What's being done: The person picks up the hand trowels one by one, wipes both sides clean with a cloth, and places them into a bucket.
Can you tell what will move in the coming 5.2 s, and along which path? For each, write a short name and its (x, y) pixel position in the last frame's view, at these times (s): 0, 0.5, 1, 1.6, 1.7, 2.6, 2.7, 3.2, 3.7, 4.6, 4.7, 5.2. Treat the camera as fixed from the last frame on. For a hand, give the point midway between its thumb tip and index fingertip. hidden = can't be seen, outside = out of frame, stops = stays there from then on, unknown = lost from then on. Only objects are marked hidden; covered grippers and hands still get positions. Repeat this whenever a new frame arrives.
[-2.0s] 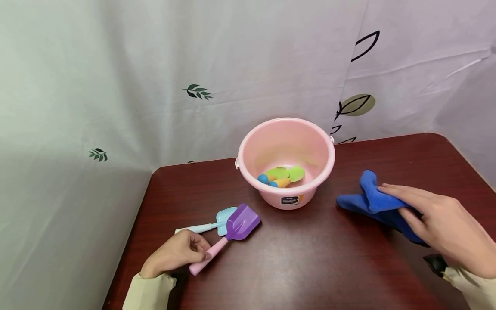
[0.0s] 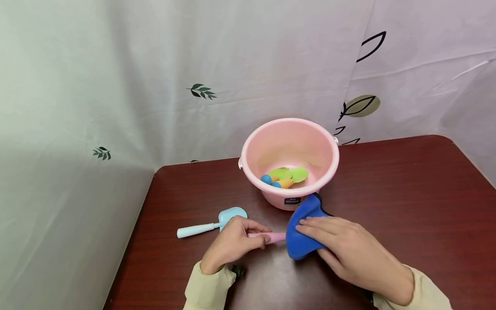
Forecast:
purple trowel with pink handle: (282, 237) (276, 238) (274, 237) (279, 234) stops
blue cloth: (308, 229) (305, 231) (303, 233) (311, 231) (311, 231) (324, 227) (325, 225) (329, 216) (323, 216) (304, 234) stops
left hand: (266, 241) (267, 241) (263, 238) (256, 234) (256, 234) (246, 233) (245, 233) (244, 232) (249, 233) (261, 233) stops
right hand: (305, 239) (297, 244) (295, 245) (302, 243) (303, 243) (317, 238) (319, 236) (331, 220) (323, 222) (291, 249) (291, 251) (298, 244)

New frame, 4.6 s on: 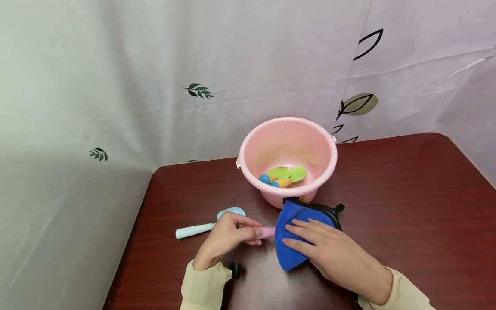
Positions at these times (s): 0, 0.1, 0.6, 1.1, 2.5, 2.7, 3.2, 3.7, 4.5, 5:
blue cloth: (303, 233) (303, 233) (306, 232) (311, 231) (335, 222) (337, 219) (342, 215) (345, 212) (342, 210) (337, 212)
left hand: (260, 233) (260, 233) (257, 234) (254, 233) (246, 229) (246, 228) (242, 226) (242, 222) (244, 227) (245, 230)
right hand: (289, 248) (290, 251) (297, 243) (307, 239) (335, 228) (339, 224) (351, 216) (357, 210) (352, 210) (342, 208)

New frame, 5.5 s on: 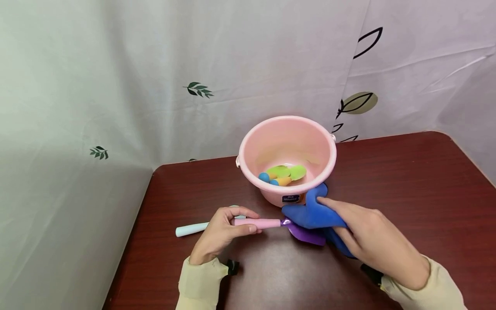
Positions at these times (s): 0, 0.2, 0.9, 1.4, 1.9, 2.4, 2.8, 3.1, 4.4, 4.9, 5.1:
blue cloth: (319, 215) (307, 221) (302, 228) (308, 225) (318, 221) (331, 214) (329, 213) (320, 218) (302, 227) (306, 225) (309, 224)
right hand: (322, 213) (308, 226) (301, 240) (314, 232) (327, 226) (341, 213) (339, 210) (331, 215) (309, 233) (314, 231) (317, 228)

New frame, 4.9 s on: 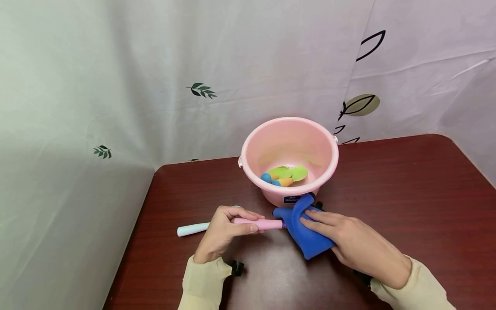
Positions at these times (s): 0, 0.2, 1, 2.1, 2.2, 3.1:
purple trowel with pink handle: (280, 224) (279, 223) (271, 218) (198, 189) (187, 177) (239, 137)
blue cloth: (308, 226) (311, 224) (329, 219) stops
left hand: (257, 225) (253, 225) (241, 222) (172, 185) (162, 174) (211, 127)
right hand: (316, 232) (319, 229) (340, 223) (343, 216) stops

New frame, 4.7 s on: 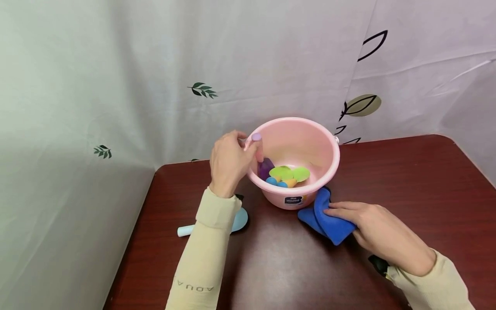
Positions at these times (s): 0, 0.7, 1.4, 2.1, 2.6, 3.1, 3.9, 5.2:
light blue trowel: (239, 220) (239, 220) (239, 220) (216, 224) (216, 226) (214, 229) (223, 231) (269, 231)
left hand: (246, 139) (209, 174) (186, 208) (191, 228) (193, 241) (193, 249) (202, 249) (243, 236)

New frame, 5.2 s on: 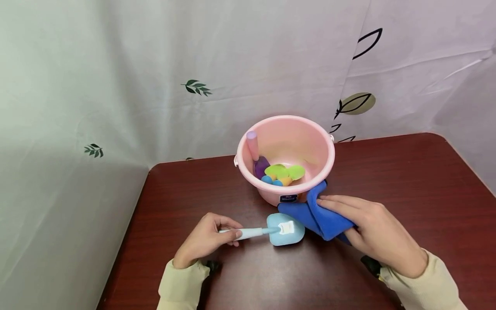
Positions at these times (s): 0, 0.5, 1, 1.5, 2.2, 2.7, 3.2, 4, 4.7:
blue cloth: (322, 214) (300, 236) (301, 236) (304, 235) (316, 226) (319, 222) (304, 230) (303, 233) (309, 230)
left hand: (238, 235) (259, 238) (254, 236) (249, 233) (237, 227) (236, 227) (248, 231) (248, 229) (242, 225)
right hand: (332, 213) (303, 238) (294, 251) (301, 244) (319, 234) (327, 218) (310, 226) (307, 240) (316, 232)

